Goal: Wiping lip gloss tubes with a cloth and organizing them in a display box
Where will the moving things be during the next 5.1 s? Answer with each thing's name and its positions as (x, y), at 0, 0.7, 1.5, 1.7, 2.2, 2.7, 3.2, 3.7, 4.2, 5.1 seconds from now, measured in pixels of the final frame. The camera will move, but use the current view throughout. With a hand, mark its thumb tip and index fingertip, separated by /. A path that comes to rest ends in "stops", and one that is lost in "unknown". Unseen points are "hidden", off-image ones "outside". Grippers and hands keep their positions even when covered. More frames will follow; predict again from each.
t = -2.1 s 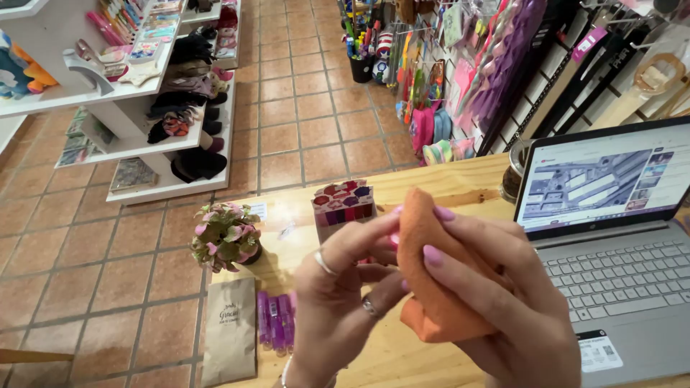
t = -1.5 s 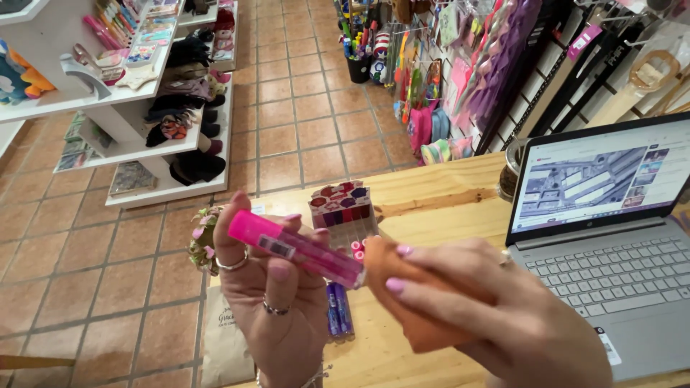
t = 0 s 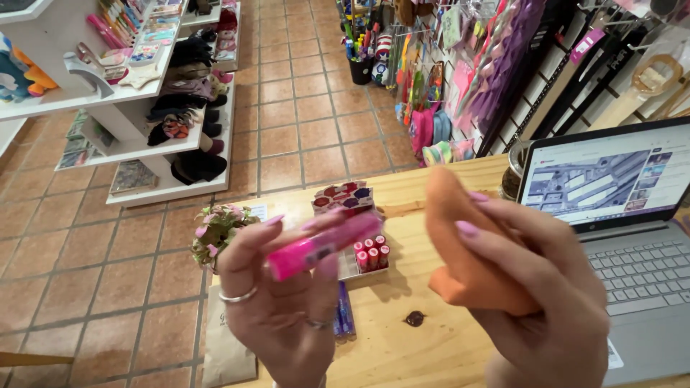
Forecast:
orange cloth: (469, 253) (447, 273) (427, 310) (430, 311) (444, 310) (430, 273) (471, 241) (425, 290) (426, 317) (427, 296)
pink lip gloss tube: (326, 245) (396, 258) (363, 277) (353, 269) (363, 243) (332, 248) (367, 237) (376, 241) (353, 252) (351, 254)
left hand: (331, 261)/(282, 227) (399, 257)/(400, 226) (385, 317)/(363, 250) (366, 297)/(350, 242) (352, 248)/(358, 211) (299, 245)/(315, 209) (389, 252)/(351, 206) (394, 274)/(385, 215) (360, 280)/(358, 215) (376, 287)/(341, 238)
right hand: (435, 281)/(469, 226) (433, 305)/(435, 258) (440, 350)/(413, 304) (444, 357)/(407, 316) (452, 362)/(423, 322) (446, 307)/(406, 264) (458, 272)/(460, 214) (434, 329)/(408, 281) (426, 363)/(403, 325) (440, 335)/(397, 295)

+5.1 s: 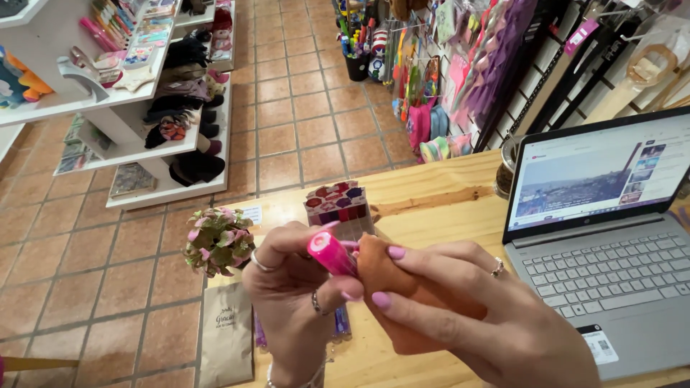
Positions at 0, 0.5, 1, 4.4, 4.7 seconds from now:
orange cloth: (412, 296) (448, 254) (416, 279) hidden hidden
pink lip gloss tube: (335, 257) (345, 249) (347, 230) (347, 240) (347, 240)
left hand: (360, 289)/(325, 240) (329, 250)/(335, 197) (337, 239)/(329, 195) (341, 300)/(332, 286) (380, 346)/(337, 309)
right hand: (425, 336)/(382, 297) (428, 291)/(440, 226) (438, 301)/(396, 268) unknown

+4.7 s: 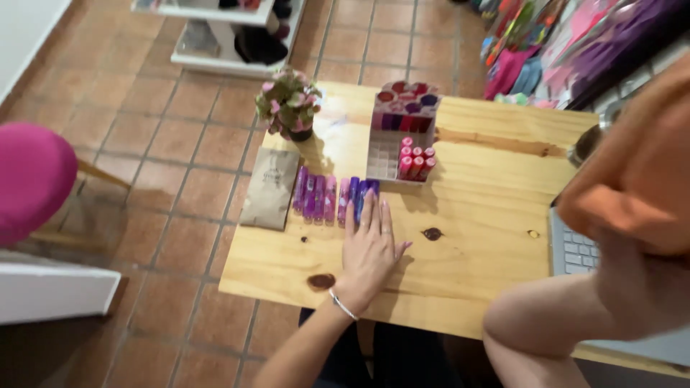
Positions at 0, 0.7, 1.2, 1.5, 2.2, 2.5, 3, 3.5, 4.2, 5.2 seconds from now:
orange cloth: hidden (489, 259) (500, 216) (491, 203) (490, 214) (479, 212) (478, 245) (477, 222) (471, 246) (485, 233)
dark purple lip gloss tube: (374, 192) (432, 228) (469, 220) (471, 212) (478, 189) (467, 186) (464, 195) (466, 196) hidden (479, 209)
left hand: (410, 239)/(384, 197) (440, 236)/(432, 213) (479, 224)/(486, 201) (482, 223)/(482, 190) (476, 225)/(476, 184) (464, 219)/(467, 183) (463, 209)/(462, 185) (460, 203)/(473, 202) (466, 208)/(470, 192) (472, 217)/(485, 208)

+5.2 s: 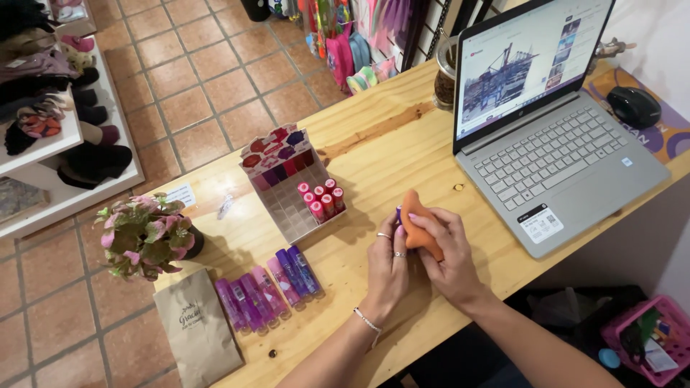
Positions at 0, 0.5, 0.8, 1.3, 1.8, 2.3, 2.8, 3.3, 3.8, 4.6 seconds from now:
orange cloth: (418, 226) (426, 224) (421, 227) (429, 242) stops
dark purple lip gloss tube: (400, 218) (398, 222) (396, 232) (398, 233) (400, 231) stops
left hand: (400, 228)/(404, 210) (397, 229)/(394, 213) (410, 239)/(395, 221) (420, 237)/(404, 247) (422, 236)/(410, 232) (424, 239)/(411, 236) (425, 239)/(412, 233) (426, 239)/(411, 239) (427, 239)/(412, 238) (426, 239)/(414, 231)
right hand: (422, 244)/(415, 218) (421, 240)/(426, 208) (421, 249)/(421, 218) (640, 102)/(655, 82) (620, 107)/(624, 85) stops

